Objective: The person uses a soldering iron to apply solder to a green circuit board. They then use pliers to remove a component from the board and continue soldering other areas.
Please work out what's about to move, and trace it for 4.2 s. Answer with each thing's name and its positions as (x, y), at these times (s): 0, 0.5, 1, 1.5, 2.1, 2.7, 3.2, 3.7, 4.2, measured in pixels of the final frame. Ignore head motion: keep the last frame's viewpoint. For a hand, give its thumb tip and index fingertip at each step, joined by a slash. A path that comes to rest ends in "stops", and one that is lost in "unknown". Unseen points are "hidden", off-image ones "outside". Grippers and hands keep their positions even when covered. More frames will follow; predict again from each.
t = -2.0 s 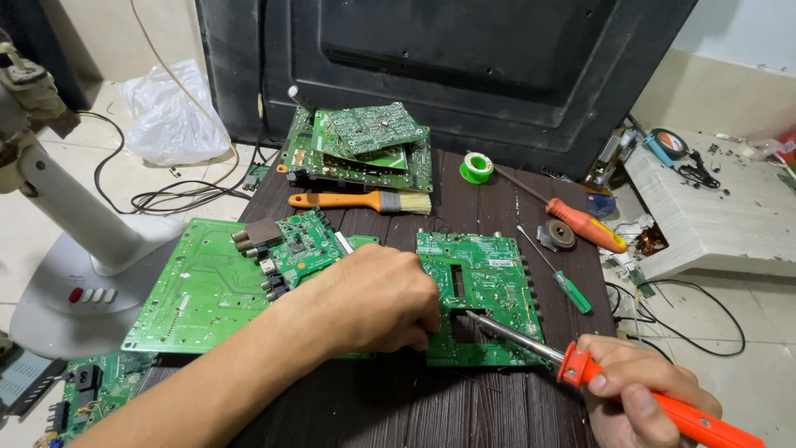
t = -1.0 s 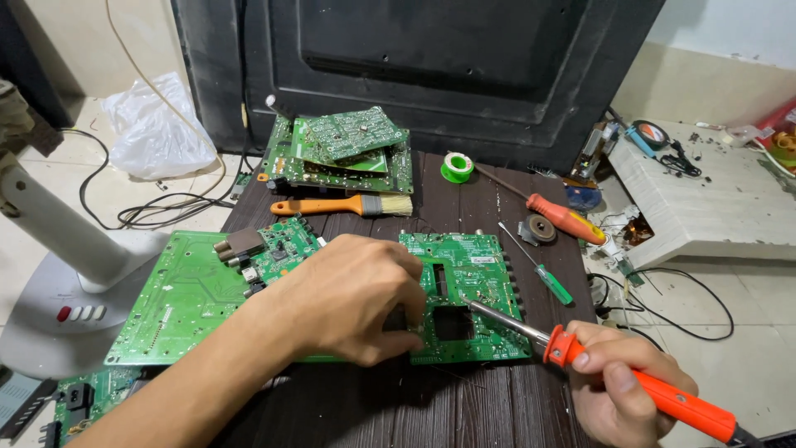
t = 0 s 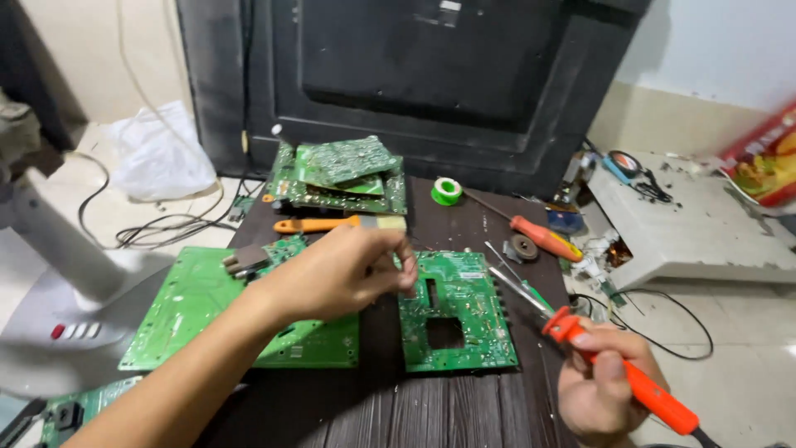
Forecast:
orange soldering iron: (578, 337) (545, 364) (530, 369) stops
thin strand of solder wire: (425, 351) (427, 313) (430, 275) stops
left hand: (405, 277)/(404, 282) (426, 314)/(420, 309) stops
right hand: (609, 358)/(585, 342) (576, 375)/(551, 378) (558, 381)/(536, 382) (555, 381)/(532, 384) (559, 381)/(535, 382) stops

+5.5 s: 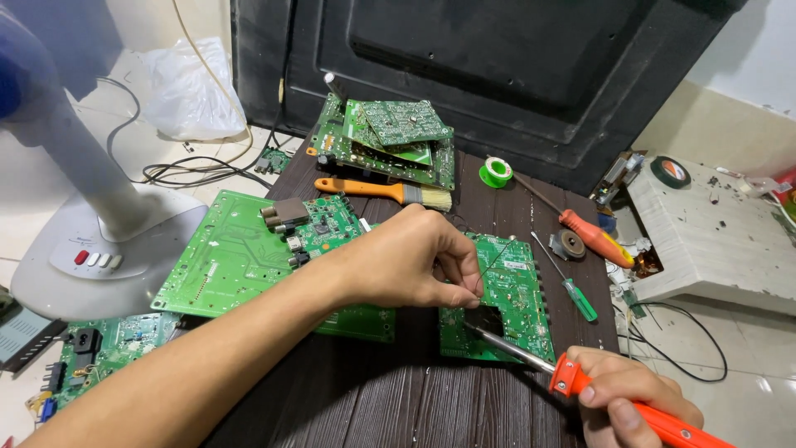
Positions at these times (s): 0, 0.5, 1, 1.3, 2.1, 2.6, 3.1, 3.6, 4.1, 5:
orange soldering iron: (578, 381) (580, 380) (578, 379) (577, 378) (578, 379) (575, 378) (558, 398) (543, 421) (538, 424) (535, 427)
right hand: (617, 399)/(585, 397) (619, 402)/(586, 397) (619, 398)/(587, 397) (619, 400)/(587, 395) (621, 401)/(589, 396) (613, 399)/(584, 396) (578, 439)/(558, 422) (523, 425)/outside (518, 422)/outside (516, 428)/outside

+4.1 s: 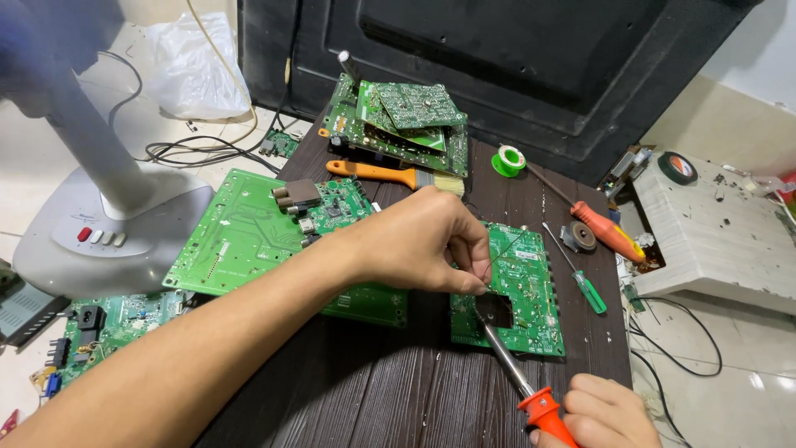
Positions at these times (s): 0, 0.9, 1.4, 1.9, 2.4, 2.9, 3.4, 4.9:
orange soldering iron: (545, 413) (542, 416) (556, 412) (591, 400) (565, 405) (558, 405) (554, 406) (551, 405)
thin strand of solder wire: (499, 258) (496, 260) (491, 260) (432, 389) stops
left hand: (478, 292)/(475, 287) (481, 288)/(476, 282) (471, 295)/(480, 285) (422, 419)/(440, 389) (444, 310)/(463, 296) (435, 310)/(464, 310) (435, 313)/(461, 311) (434, 313)/(458, 314)
right hand: (525, 410)/(588, 444) (522, 417)/(579, 442) (534, 415)/(590, 437) (572, 433)/(576, 413) (541, 412)/(576, 429) (536, 415)/(574, 431) (533, 415)/(559, 429) (531, 415)/(587, 438)

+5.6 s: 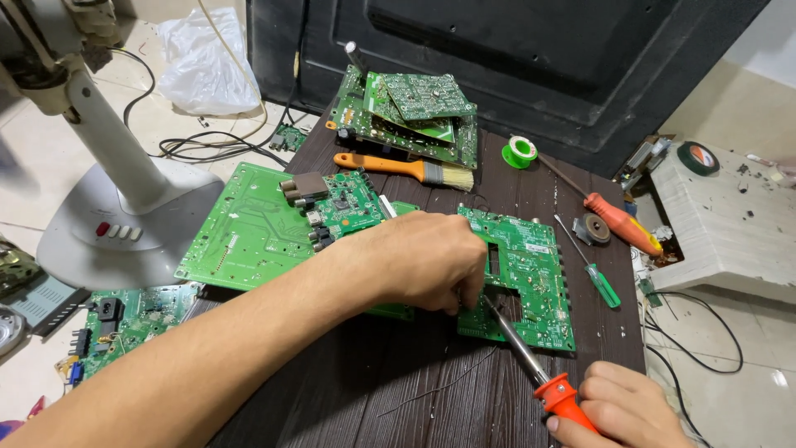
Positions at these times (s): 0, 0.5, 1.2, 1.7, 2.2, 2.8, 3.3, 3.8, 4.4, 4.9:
orange soldering iron: (561, 398) (561, 399) (578, 391) (625, 370) (622, 396) (580, 374) (688, 370) (691, 370) (687, 370) (704, 383)
left hand: (442, 306)/(468, 305) (445, 306)/(469, 305) (443, 303)/(469, 300) (482, 264)/(474, 259) (475, 223)/(468, 221) (509, 342)/(506, 276) (532, 373)/(516, 312) (536, 386)/(530, 306) (515, 350)/(538, 252) (484, 364)/(533, 223)
right hand: (541, 408)/(579, 427) (540, 407)/(596, 434) (569, 426)/(569, 403) (634, 408)/(615, 387) (638, 399)/(591, 394) (580, 394)/(559, 398) (695, 409)/(674, 384) (693, 406)/(673, 380) (687, 409)/(672, 385) (705, 425)/(696, 399)

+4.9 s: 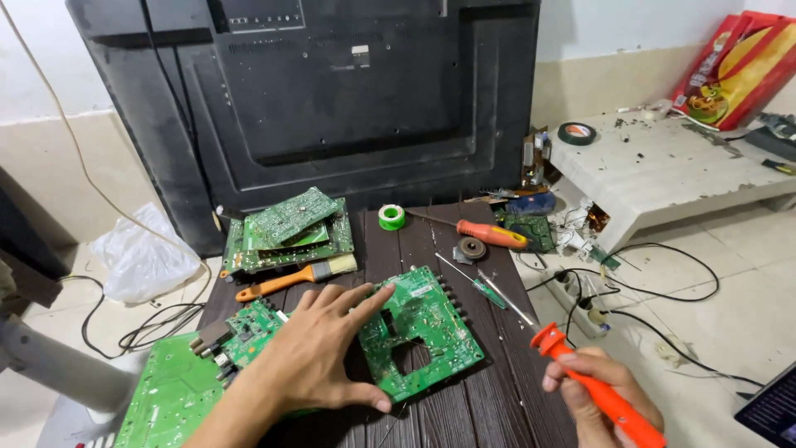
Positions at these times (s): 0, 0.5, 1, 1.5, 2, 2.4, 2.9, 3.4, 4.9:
orange soldering iron: (557, 347) (551, 358) (533, 347) (528, 355) (531, 354) (583, 353) (727, 363) (571, 398) hidden
blue-handled cutting pliers: hidden hidden hidden hidden hidden hidden outside outside (646, 353)
left hand: (394, 418)/(392, 281) (415, 411)/(390, 278) (383, 381)/(382, 371) (374, 358)/(370, 360) (384, 379)/(385, 361) (396, 369)/(393, 370) (397, 384)/(393, 377) (398, 381)/(393, 374) (394, 378)/(390, 374)
right hand: (568, 383)/(561, 363) (576, 388)/(553, 374) (555, 381)/(539, 360) (553, 392)/(536, 365) (554, 392)/(537, 368) (605, 358)/(582, 380) (742, 385)/(722, 364) (592, 426)/(562, 408) (660, 375)/(642, 338)

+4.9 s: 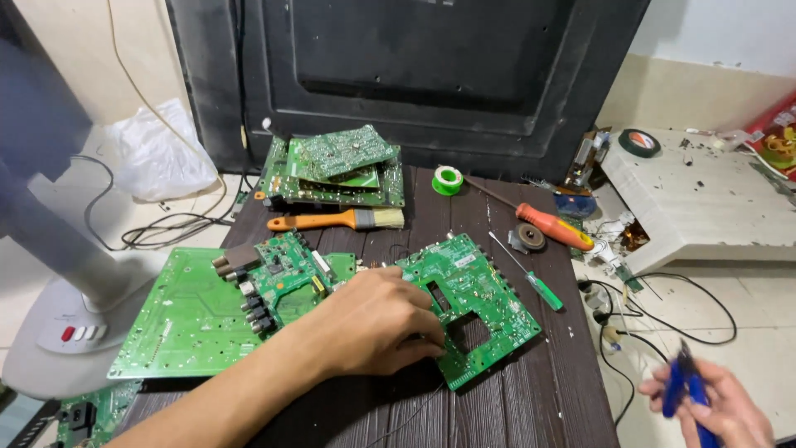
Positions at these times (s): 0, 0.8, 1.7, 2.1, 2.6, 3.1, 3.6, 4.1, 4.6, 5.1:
green circuit board with cutouts: (466, 309) (466, 309) (466, 309) (466, 309) (467, 294) (451, 286) stops
blue-handled cutting pliers: (685, 388) (502, 362) (508, 363) (475, 425) (499, 406) stops
left hand: (442, 353)/(436, 347) (449, 343)/(430, 340) (450, 339)/(429, 336) (444, 298)/(426, 301) (419, 284)/(419, 297) (431, 278)/(420, 280) (441, 284)/(431, 287) (439, 292)/(433, 293) (434, 293)/(428, 291) (426, 291)/(427, 292)
right hand: (681, 411)/(670, 369) (508, 377)/(504, 336) (514, 371)/(507, 337) (508, 431)/(484, 405) (513, 351)/(519, 289) (503, 319)/(493, 278) (451, 288)/(453, 288) (457, 292)/(461, 296) stops

